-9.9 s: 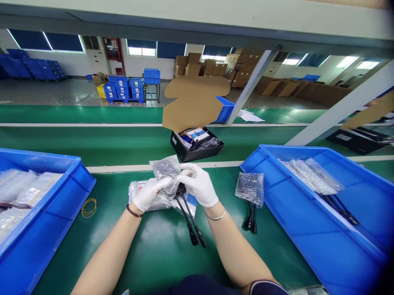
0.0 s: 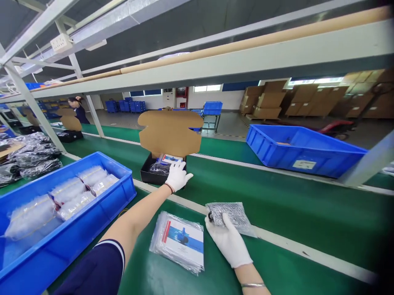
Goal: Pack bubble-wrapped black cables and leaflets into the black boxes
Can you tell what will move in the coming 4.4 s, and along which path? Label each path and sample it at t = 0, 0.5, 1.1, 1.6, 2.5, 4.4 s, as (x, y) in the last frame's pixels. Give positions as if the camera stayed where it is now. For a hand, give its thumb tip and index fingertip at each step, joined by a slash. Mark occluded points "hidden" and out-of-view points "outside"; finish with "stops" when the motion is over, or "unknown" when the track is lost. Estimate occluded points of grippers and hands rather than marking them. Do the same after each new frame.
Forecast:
bubble-wrapped black cable: (229, 218) (229, 217) (169, 159) (174, 166) (193, 167) (193, 167)
bubble-wrapped black cable: hidden hidden hidden outside outside (249, 261)
bagged blue and white leaflet: (182, 238) (182, 238) (182, 238) (182, 238) (182, 238) (224, 287)
black box with brown lid: (163, 171) (173, 176) (187, 181) (198, 182) (215, 185) (266, 208)
right hand: (220, 213)/(215, 209) (219, 218)/(215, 213) (170, 163)/(173, 160) (174, 176)/(178, 166) (187, 195)/(193, 189) (268, 278)/(257, 263)

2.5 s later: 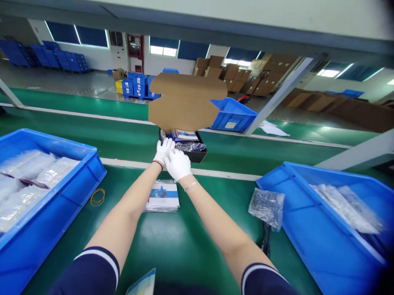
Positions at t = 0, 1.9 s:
bubble-wrapped black cable: (267, 210) (212, 192)
bagged blue and white leaflet: (163, 194) (194, 212)
black box with brown lid: (183, 147) (221, 156)
left hand: (174, 153)/(175, 145) (191, 195)/(194, 201)
right hand: (163, 161)/(167, 155) (220, 196)/(214, 191)

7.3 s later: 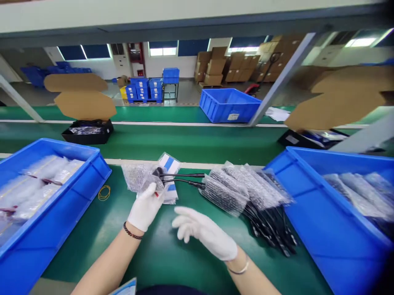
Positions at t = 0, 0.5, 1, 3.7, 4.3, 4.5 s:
bubble-wrapped black cable: (143, 178) (153, 212) (175, 221) (141, 137) (145, 137) (149, 138)
bagged blue and white leaflet: (167, 172) (175, 180) (180, 186) hidden (161, 135) (161, 135)
black box with brown lid: (88, 133) (88, 133) (88, 133) (153, 145) (167, 143) (170, 144)
right hand: (202, 227)/(180, 210) (193, 196)/(183, 191) (175, 211)/(178, 194) (154, 140)/(154, 134) (148, 143)/(150, 141) (151, 142)/(153, 140)

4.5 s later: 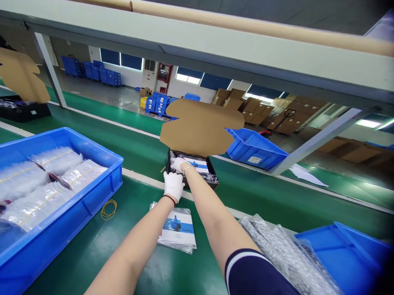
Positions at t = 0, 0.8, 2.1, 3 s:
bubble-wrapped black cable: (173, 160) (196, 172) stops
bagged blue and white leaflet: (177, 225) (180, 227) (199, 211) (230, 278)
bubble-wrapped black cable: (253, 260) (253, 260) (246, 252) (256, 250)
black box with brown lid: (192, 172) (216, 184) stops
left hand: (183, 182)/(179, 179) (178, 195)/(178, 186) (180, 198)/(183, 190) (216, 247)/(217, 241)
right hand: (168, 162)/(171, 159) (190, 225)/(194, 217) (248, 260)/(252, 254) (287, 269)/(292, 270)

